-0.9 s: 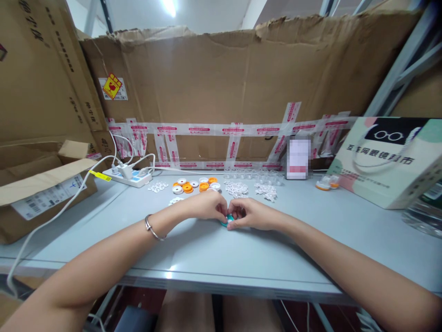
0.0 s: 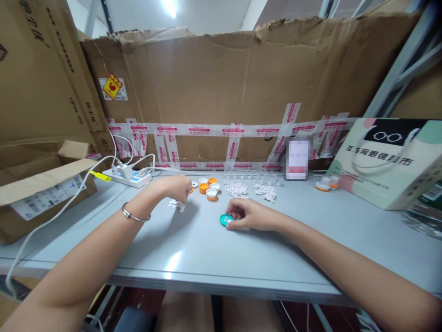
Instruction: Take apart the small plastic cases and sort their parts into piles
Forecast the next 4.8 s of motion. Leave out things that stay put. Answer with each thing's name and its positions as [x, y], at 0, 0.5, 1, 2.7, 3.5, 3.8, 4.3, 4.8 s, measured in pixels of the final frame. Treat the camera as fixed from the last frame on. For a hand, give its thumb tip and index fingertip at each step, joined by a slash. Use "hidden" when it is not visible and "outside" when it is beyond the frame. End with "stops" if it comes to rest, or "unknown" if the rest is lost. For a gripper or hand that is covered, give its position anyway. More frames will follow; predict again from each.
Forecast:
left hand: [182, 201]/[181, 203] [187, 201]/[185, 203] [226, 221]/[230, 223] [207, 202]/[208, 204] [225, 213]/[221, 217] [226, 213]/[223, 217] [224, 210]/[221, 212] [155, 192]/[154, 194]

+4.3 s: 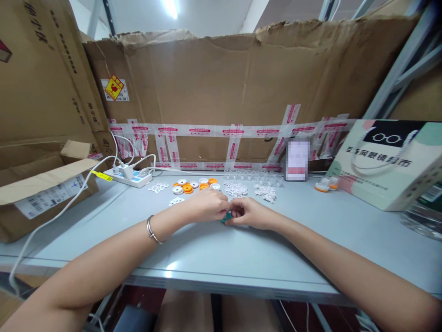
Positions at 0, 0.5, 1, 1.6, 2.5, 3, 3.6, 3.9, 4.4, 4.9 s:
teal round base: [227, 217] [226, 217] [225, 215] [220, 190] [197, 188] [186, 187] stops
orange round base: hidden hidden hidden hidden hidden hidden hidden hidden [313, 198] [234, 222]
white plastic cup ring: hidden hidden hidden hidden hidden hidden hidden hidden [313, 194] [234, 217]
clear plastic dome lid: hidden hidden hidden hidden hidden hidden hidden hidden [313, 188] [235, 211]
small white disc with peg: hidden hidden hidden [224, 217] [224, 217] [226, 216] [191, 175] hidden hidden hidden
left hand: [224, 210]/[221, 212] [156, 192]/[155, 194] [159, 195]/[158, 196] [213, 192]/[215, 194] [191, 189]/[188, 188] [227, 221]/[226, 217] [190, 180]/[191, 181] [145, 186]/[147, 188] [141, 195]/[142, 191] [189, 198]/[187, 194]
right hand: [226, 224]/[230, 219] [227, 225]/[226, 217] [228, 223]/[226, 214] [229, 200]/[227, 192] [281, 174]/[283, 176] [316, 180]/[321, 175] [318, 180]/[323, 173] [320, 182]/[321, 174] [309, 192]/[304, 188] [234, 218]/[235, 212]

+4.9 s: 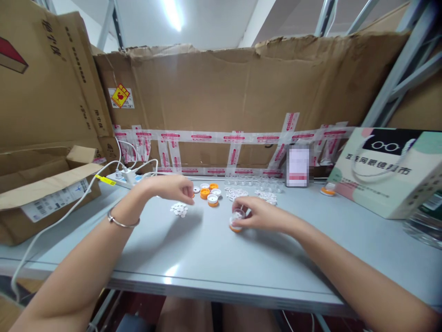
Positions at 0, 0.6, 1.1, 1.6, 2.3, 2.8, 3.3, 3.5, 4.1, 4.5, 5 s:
white plastic cup ring: [235, 223] hidden hidden [228, 222] [227, 223] [226, 225] stops
clear plastic dome lid: [236, 217] [230, 213] [229, 215] [228, 214] [229, 215] [255, 177] [251, 183] [249, 182] [248, 181] hidden hidden
left hand: [191, 204]/[189, 200] [236, 233]/[227, 218] [235, 234]/[230, 220] [235, 236]/[229, 220] [233, 236]/[229, 219] [231, 238]/[226, 220] [231, 239]/[225, 221] [230, 239]/[224, 221] [230, 239]/[224, 221] [230, 239]/[224, 221] [232, 235]/[225, 221]
right hand: [235, 224]/[236, 218] [221, 219]/[232, 214] [226, 219]/[225, 210] [228, 220]/[224, 207] [231, 220]/[224, 215] [256, 178]/[256, 176] [250, 182]/[250, 181] [245, 184]/[248, 181] [247, 183]/[246, 179] [237, 188]/[239, 186] [229, 218]/[226, 221]

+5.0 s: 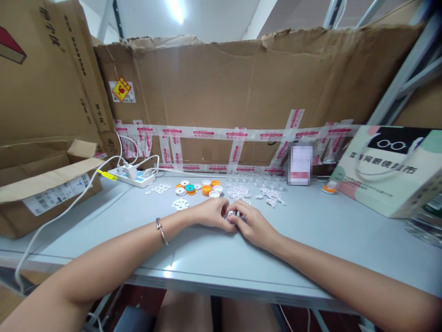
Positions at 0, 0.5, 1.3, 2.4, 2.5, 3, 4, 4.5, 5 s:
white plastic insert frame: [231, 215] [242, 195] [237, 193] [239, 200] [240, 200] [238, 201] [237, 193] [238, 190] [237, 194]
left hand: [235, 231]/[228, 217] [238, 243]/[230, 220] [242, 200]/[240, 195] [236, 200]/[237, 203] [236, 200]/[237, 202] [238, 202]/[239, 200] [237, 195]/[237, 190] [235, 194]/[239, 187] [236, 197]/[241, 193]
right hand: [232, 215]/[229, 218] [241, 199]/[234, 190] [243, 195]/[243, 195] [240, 198]/[236, 199] [240, 198]/[236, 199] [237, 201]/[239, 203] [242, 192]/[237, 193] [241, 193]/[239, 193] [241, 193]/[236, 198]

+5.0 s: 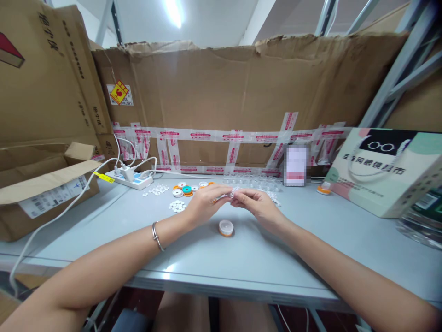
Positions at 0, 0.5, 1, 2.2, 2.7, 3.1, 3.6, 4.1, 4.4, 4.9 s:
left hand: [230, 198]/[235, 194] [231, 202]/[233, 201] [232, 203]/[235, 202] [233, 202]/[234, 196] [228, 195]/[227, 191] [229, 198]/[229, 192] [229, 198]/[231, 191] [227, 198]/[231, 194] [228, 200]/[232, 198] [224, 241]/[227, 222]
right hand: [235, 194]/[230, 199] [234, 198]/[232, 208] [236, 199]/[233, 209] [238, 199]/[241, 205] [242, 191]/[246, 198] [240, 187]/[242, 191] [247, 186]/[248, 186] [270, 192]/[269, 195] [266, 196]/[253, 195] [242, 212]/[239, 209]

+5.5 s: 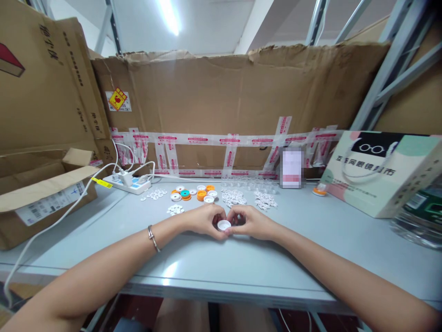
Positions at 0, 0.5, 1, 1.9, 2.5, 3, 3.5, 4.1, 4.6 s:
white plastic cup ring: [224, 224] [231, 208] [200, 202] hidden hidden [199, 203] [199, 203] hidden hidden
left hand: [226, 238]/[223, 227] [229, 222]/[224, 209] [200, 210]/[200, 208] [224, 231]/[225, 231] [222, 232]/[221, 232] [181, 204]/[182, 208] [184, 203]/[181, 206] [225, 228]/[225, 229] [226, 231]/[223, 228]
right hand: [226, 233]/[229, 227] [233, 213]/[233, 209] [232, 203]/[229, 199] [226, 241]/[225, 229] [225, 239]/[225, 228] [225, 238]/[224, 227] [224, 235]/[221, 225] [222, 235]/[227, 228] [223, 236]/[225, 228]

